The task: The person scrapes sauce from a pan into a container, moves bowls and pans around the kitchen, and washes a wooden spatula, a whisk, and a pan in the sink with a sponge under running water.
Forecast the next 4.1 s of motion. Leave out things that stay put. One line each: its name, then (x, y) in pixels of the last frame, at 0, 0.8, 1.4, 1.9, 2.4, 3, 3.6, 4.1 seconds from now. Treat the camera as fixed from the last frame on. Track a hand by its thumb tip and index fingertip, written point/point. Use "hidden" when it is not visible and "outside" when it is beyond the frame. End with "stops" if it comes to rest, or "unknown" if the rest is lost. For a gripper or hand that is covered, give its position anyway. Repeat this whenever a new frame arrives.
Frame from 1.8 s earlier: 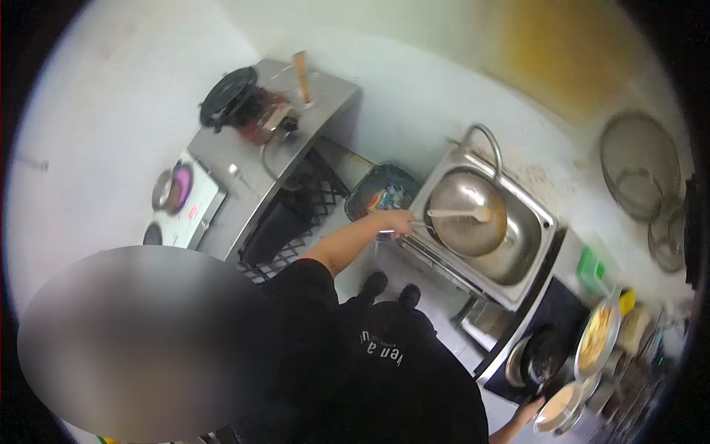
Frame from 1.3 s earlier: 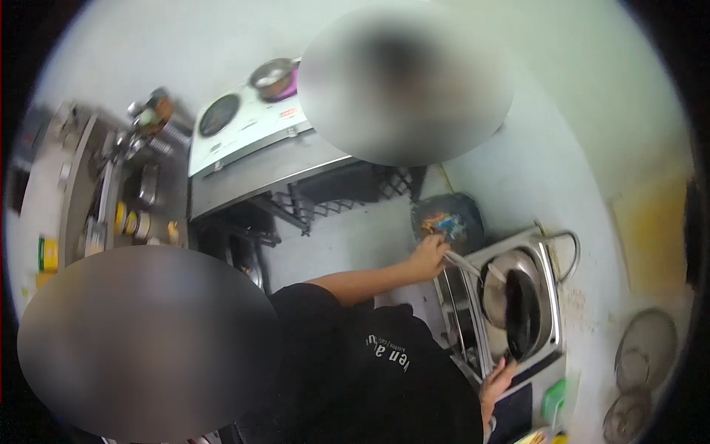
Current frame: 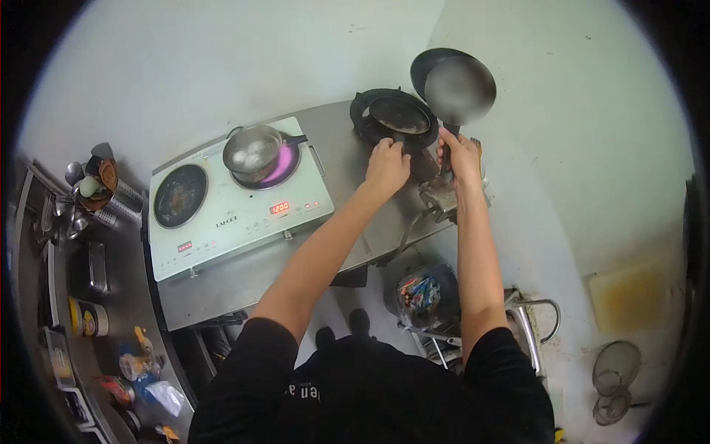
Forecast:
black frying pan with worn silver center: (454, 87) (434, 104) (308, 315) (255, 345) (221, 404) (195, 392) hidden hidden
dark frying pan: (399, 115) (334, 102) hidden hidden hidden hidden hidden (203, 240)
left hand: (411, 152)/(402, 147) (317, 159)/(298, 158) (185, 242)/(184, 250) (247, 339)/(237, 343) (245, 405)/(248, 403) (198, 399)/(196, 402) (218, 390)/(204, 392) (353, 366)/(337, 348)
right hand: (439, 130)/(441, 142) (457, 151)/(446, 154) (375, 316)/(376, 312) (287, 364)/(293, 365) (260, 407)/(248, 400) (299, 393)/(294, 388) (312, 400)/(310, 394) (375, 390)/(372, 383)

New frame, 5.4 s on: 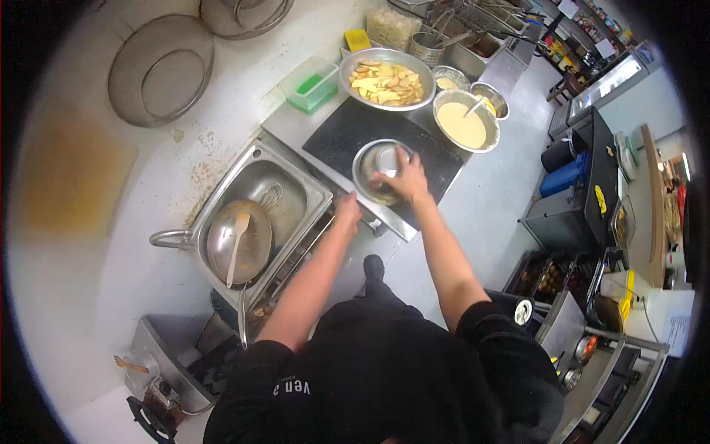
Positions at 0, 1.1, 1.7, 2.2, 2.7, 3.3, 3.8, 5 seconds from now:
steel mixing bowl: (384, 171) (464, 190) (518, 206) (495, 186) (472, 174) (469, 167) (449, 164) hidden
stack of small steel bowls: hidden hidden (420, 158) (420, 158) (415, 158) (420, 161) (420, 164) (443, 156)
left hand: (354, 189)/(352, 195) (449, 221)/(460, 219) (466, 228)/(465, 211) (418, 169)/(414, 176) (403, 162)/(400, 164) (409, 173)/(416, 176) (411, 176)/(410, 179) (453, 207)/(442, 195)
right hand: (375, 177)/(401, 146) (477, 203)/(480, 201) (498, 226)/(494, 227) (482, 209)/(480, 210) (461, 198)/(460, 198) (451, 188)/(457, 185) (430, 180)/(435, 175) (444, 224)/(437, 220)

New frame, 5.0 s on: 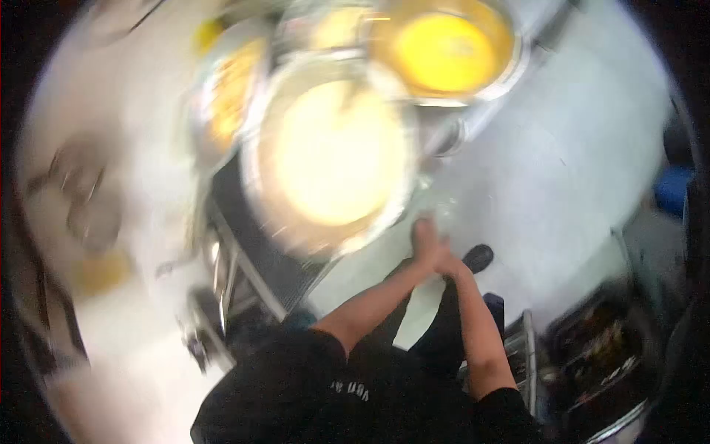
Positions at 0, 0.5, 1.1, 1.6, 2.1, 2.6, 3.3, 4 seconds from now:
black rubber mat: (266, 250) (266, 250) (265, 216) (220, 265) (161, 258) (152, 264) (150, 274) (169, 267)
left hand: (446, 235)/(429, 212) (288, 336)/(297, 324) (213, 213)/(205, 198) (217, 279)/(221, 269) (198, 298)/(218, 293) (194, 302)/(212, 304) (193, 309)/(210, 311) (206, 303)/(221, 306)
right hand: (421, 262)/(421, 247) (310, 339)/(319, 322) (284, 286)/(314, 275) (174, 311)/(170, 288) (107, 277)/(109, 262) (104, 276)/(107, 266) (101, 291)/(98, 275) (107, 290)/(107, 274)

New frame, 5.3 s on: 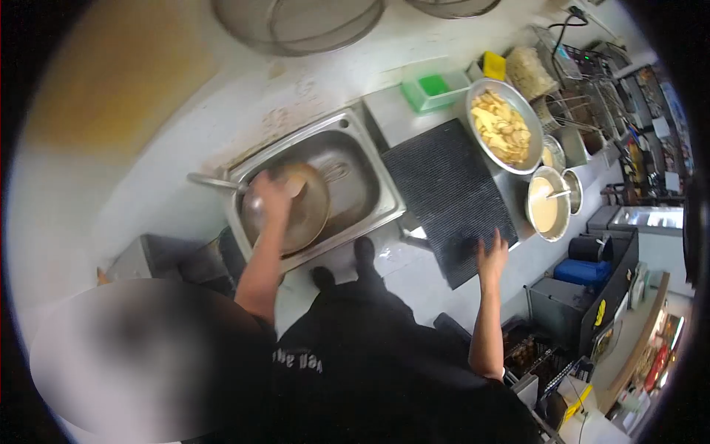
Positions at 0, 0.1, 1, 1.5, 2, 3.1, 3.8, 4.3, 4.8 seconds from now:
wooden spatula: (293, 191) (293, 191) (293, 191) (284, 201) (289, 246) hidden (291, 192) (300, 186) (283, 202)
yellow and green sponge: (494, 65) (494, 65) (494, 59) (407, 96) (264, 190) (243, 179) (257, 188) (259, 175) (285, 192)
left hand: (281, 182)/(266, 173) (255, 180)/(239, 179) (233, 175)/(231, 164) (294, 191)/(291, 196) (270, 205)/(284, 207) (243, 184)/(262, 171) (243, 187)/(249, 181) (242, 179)/(262, 172) (250, 195)/(256, 189)
right hand: (482, 242)/(497, 229) (482, 194)/(492, 178) (490, 64)/(501, 53) (427, 74)/(434, 72) (261, 199)/(261, 179) (250, 177)/(250, 175) (257, 190)/(265, 184) (254, 178)/(260, 175) (284, 192)/(290, 186)

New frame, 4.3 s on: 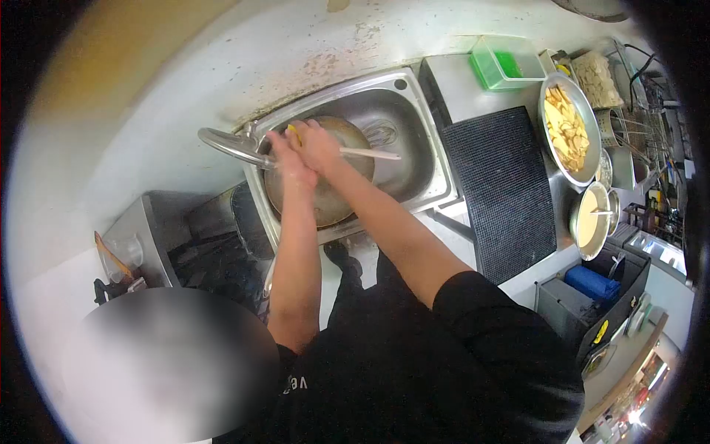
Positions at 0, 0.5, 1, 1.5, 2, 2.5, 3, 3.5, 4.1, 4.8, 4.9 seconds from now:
wooden spatula: (339, 150) (315, 166) (299, 168) (332, 170) (429, 170) (533, 180) (507, 192) stops
yellow and green sponge: (293, 133) (323, 158) (307, 167) (383, 160) (433, 176) (447, 198) (465, 206) (332, 177) (305, 166) stops
metal whisk: (379, 135) (379, 135) (379, 135) (379, 135) (379, 135) (379, 135) (379, 135) (379, 135) (383, 136) (381, 149) (357, 168)
left hand: (269, 135)/(294, 128) (278, 157)/(286, 149) (269, 166)/(274, 160) (284, 158)/(290, 152) (293, 197)/(294, 181) (531, 137)/(531, 130) (270, 132)/(280, 128) (247, 132)/(260, 137) (279, 255)/(268, 257) (287, 236)/(264, 222) (302, 219)/(271, 188)
right hand: (285, 136)/(292, 132) (322, 156)/(329, 149) (305, 171)/(309, 150) (377, 154)/(382, 141) (412, 160)/(416, 148) (420, 202)/(423, 174) (449, 193)/(441, 179) (349, 180)/(346, 170) (383, 142)/(376, 123) (426, 162)/(419, 135) (396, 175)/(382, 149)

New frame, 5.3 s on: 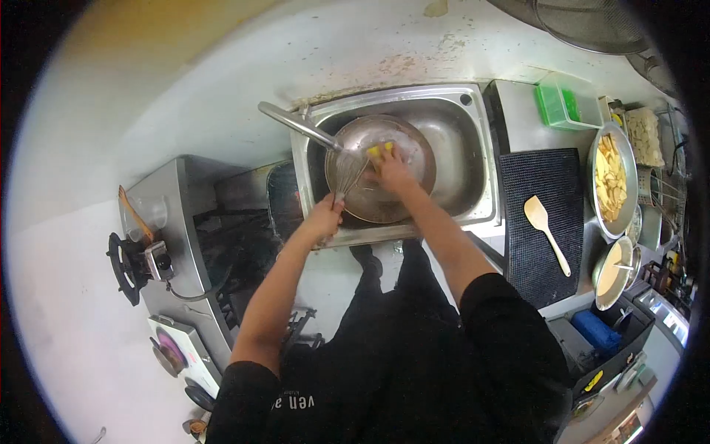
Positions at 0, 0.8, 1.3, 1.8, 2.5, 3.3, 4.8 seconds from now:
yellow and green sponge: (380, 150) (388, 135) (397, 145) (380, 161) (379, 159) hidden (398, 179)
metal whisk: (343, 189) (365, 181) (361, 195) (365, 204) (358, 196) (351, 193) (360, 162)
left hand: (343, 203)/(336, 193) (358, 186)/(362, 199) (365, 204)/(366, 204) (375, 212)/(372, 200) (357, 214)/(351, 185) (337, 220)/(349, 191) (336, 131)/(352, 141)
right hand: (379, 171)/(376, 148) (381, 142)/(382, 138) (390, 156)/(392, 135) (370, 161)/(372, 153) (378, 162)/(377, 149) (352, 178)/(361, 174) (389, 177)/(392, 171)

